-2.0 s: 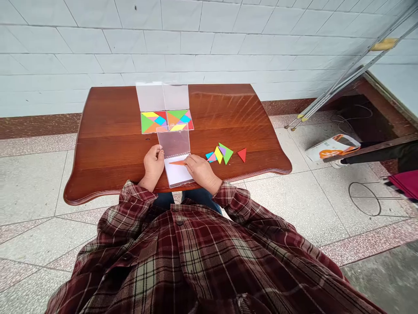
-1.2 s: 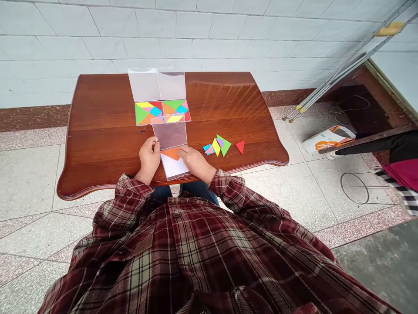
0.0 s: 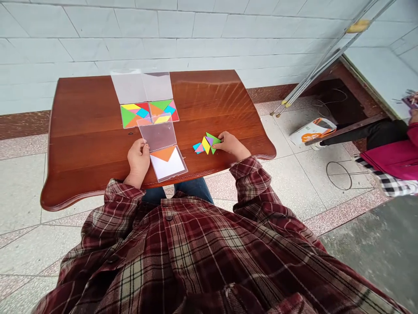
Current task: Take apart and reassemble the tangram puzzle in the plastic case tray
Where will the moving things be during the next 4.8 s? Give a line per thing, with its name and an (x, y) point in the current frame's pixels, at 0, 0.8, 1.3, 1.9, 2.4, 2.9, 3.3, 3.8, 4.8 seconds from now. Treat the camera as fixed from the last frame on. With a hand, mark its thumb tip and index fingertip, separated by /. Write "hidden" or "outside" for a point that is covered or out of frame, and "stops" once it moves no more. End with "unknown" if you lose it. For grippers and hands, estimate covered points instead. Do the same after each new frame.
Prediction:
large green triangle: (214, 141) (219, 135) (200, 145) (174, 158) stops
red triangle: (230, 144) (230, 144) (230, 144) (230, 144) (230, 144) (231, 141) (212, 148) (181, 161) (162, 172)
right hand: (213, 148)/(217, 140) (223, 133)/(223, 130) (175, 161)/(174, 158) (176, 165)/(176, 157) (191, 153)/(191, 149) (225, 145)/(229, 139) (235, 142)/(236, 141) (183, 160)/(181, 157) (164, 175)/(163, 169)

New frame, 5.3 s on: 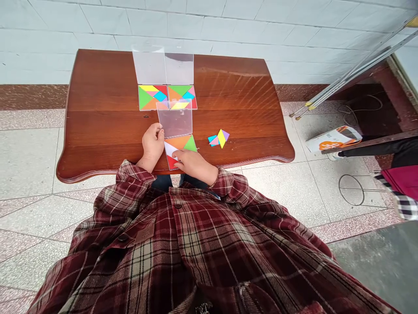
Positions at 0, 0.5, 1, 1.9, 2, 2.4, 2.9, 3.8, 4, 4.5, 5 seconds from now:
yellow parallelogram: (221, 139) (221, 139) (222, 136) (216, 136) (216, 134) (217, 134) (171, 148) (170, 146) (169, 147) stops
right hand: (177, 164)/(174, 161) (226, 137)/(226, 135) (221, 142)/(224, 136) (217, 141)/(220, 137) (217, 141)/(219, 136) (220, 140)/(222, 137) (173, 151)/(175, 149) (176, 149)/(173, 148) (172, 153)/(169, 151) (169, 154)/(168, 148) (171, 150)/(170, 150)

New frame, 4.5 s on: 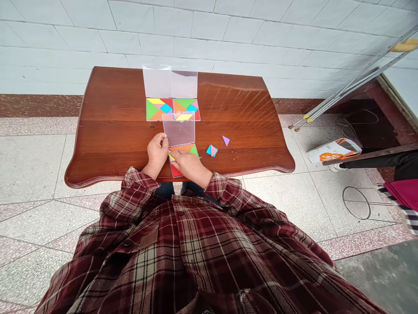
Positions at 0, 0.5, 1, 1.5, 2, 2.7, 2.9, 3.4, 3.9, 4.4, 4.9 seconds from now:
blue square: (210, 151) (210, 151) (210, 151) (210, 151) (210, 151) (210, 151) (210, 151) (210, 151) (210, 151) (209, 151) (213, 142)
right hand: (173, 162)/(172, 156) (176, 158)/(174, 158) (177, 164)/(178, 159) (175, 162)/(178, 160) (167, 159)/(171, 153) (176, 161)/(176, 156) (179, 164)/(177, 159) (177, 160)/(175, 158) (225, 147)/(223, 144) (212, 155)/(212, 146) (213, 147)/(213, 142)

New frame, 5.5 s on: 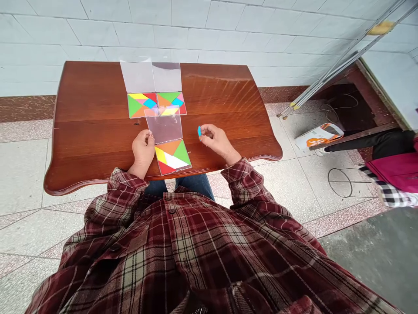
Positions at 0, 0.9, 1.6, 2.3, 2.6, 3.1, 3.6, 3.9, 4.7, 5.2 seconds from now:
blue square: (200, 132) (178, 163) stops
right hand: (198, 139)/(198, 134) (178, 168)/(179, 160) (180, 167)/(178, 160) (179, 167)/(176, 164) (179, 167)/(177, 161) (181, 168)/(178, 161) (180, 165)/(181, 161) (182, 161)/(177, 160) (182, 167)/(177, 161) (211, 142)/(209, 140)

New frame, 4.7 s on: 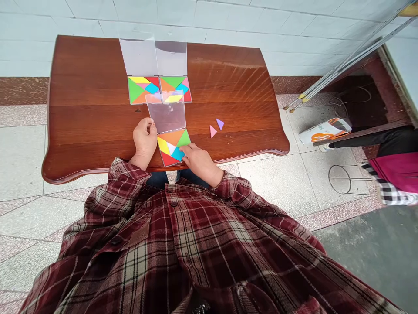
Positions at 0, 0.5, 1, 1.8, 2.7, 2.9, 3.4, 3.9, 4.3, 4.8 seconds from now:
small pink triangle: (213, 132) (213, 132) (211, 133) (173, 148) stops
right hand: (184, 159)/(180, 152) (216, 133)/(213, 131) (210, 132)/(212, 134) (175, 147)/(177, 147) (177, 146)/(174, 149) (176, 148)/(173, 152) (203, 140)/(201, 140) (184, 155)/(184, 155) (185, 154)/(184, 154) (220, 124)/(224, 123)

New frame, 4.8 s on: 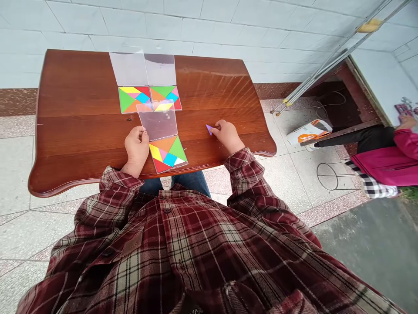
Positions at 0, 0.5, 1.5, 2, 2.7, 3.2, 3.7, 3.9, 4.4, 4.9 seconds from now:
clear plastic tangram case: (163, 140) (164, 139) (164, 138) (163, 139) (124, 112) (94, 93) (102, 93) (110, 93) (134, 90) (136, 90)
clear plastic tangram case: (133, 86) (133, 86) (133, 86) (133, 86) (133, 86) (133, 86) (134, 89) (141, 89) (164, 90) (165, 90)
clear plastic tangram case: (163, 85) (163, 85) (163, 85) (163, 85) (163, 85) (163, 85) (161, 85) (167, 83) (189, 82) (194, 80)
large orange triangle: (165, 144) (165, 144) (165, 144) (165, 144) (125, 117) (96, 98) (103, 99) (112, 98) (135, 97) (138, 96)
large green triangle: (177, 149) (177, 149) (177, 149) (177, 149) (131, 118) (107, 101) (114, 104) (122, 104) (147, 103) (148, 104)
red triangle: (160, 167) (160, 167) (160, 167) (160, 167) (115, 138) (85, 119) (94, 119) (102, 120) (127, 118) (128, 115)
yellow parallelogram: (155, 153) (155, 153) (155, 153) (155, 153) (113, 125) (84, 106) (93, 107) (101, 108) (126, 106) (126, 101)
blue square: (170, 160) (170, 160) (170, 160) (170, 160) (126, 131) (98, 112) (106, 114) (114, 114) (138, 112) (139, 112)
small pink triangle: (163, 154) (163, 154) (163, 154) (163, 154) (121, 127) (91, 107) (100, 108) (107, 107) (132, 105) (133, 104)
small purple triangle: (210, 129) (201, 138) (180, 162) (180, 162) (138, 136) (109, 118) (116, 119) (123, 119) (146, 116) (147, 117)
right hand: (211, 129)/(214, 128) (201, 137)/(201, 137) (187, 155)/(183, 157) (197, 151)/(193, 151) (195, 155)/(190, 154) (197, 159)/(193, 158) (197, 159)/(193, 158) (197, 159)/(193, 158) (195, 158)/(190, 158) (198, 148)/(193, 150)

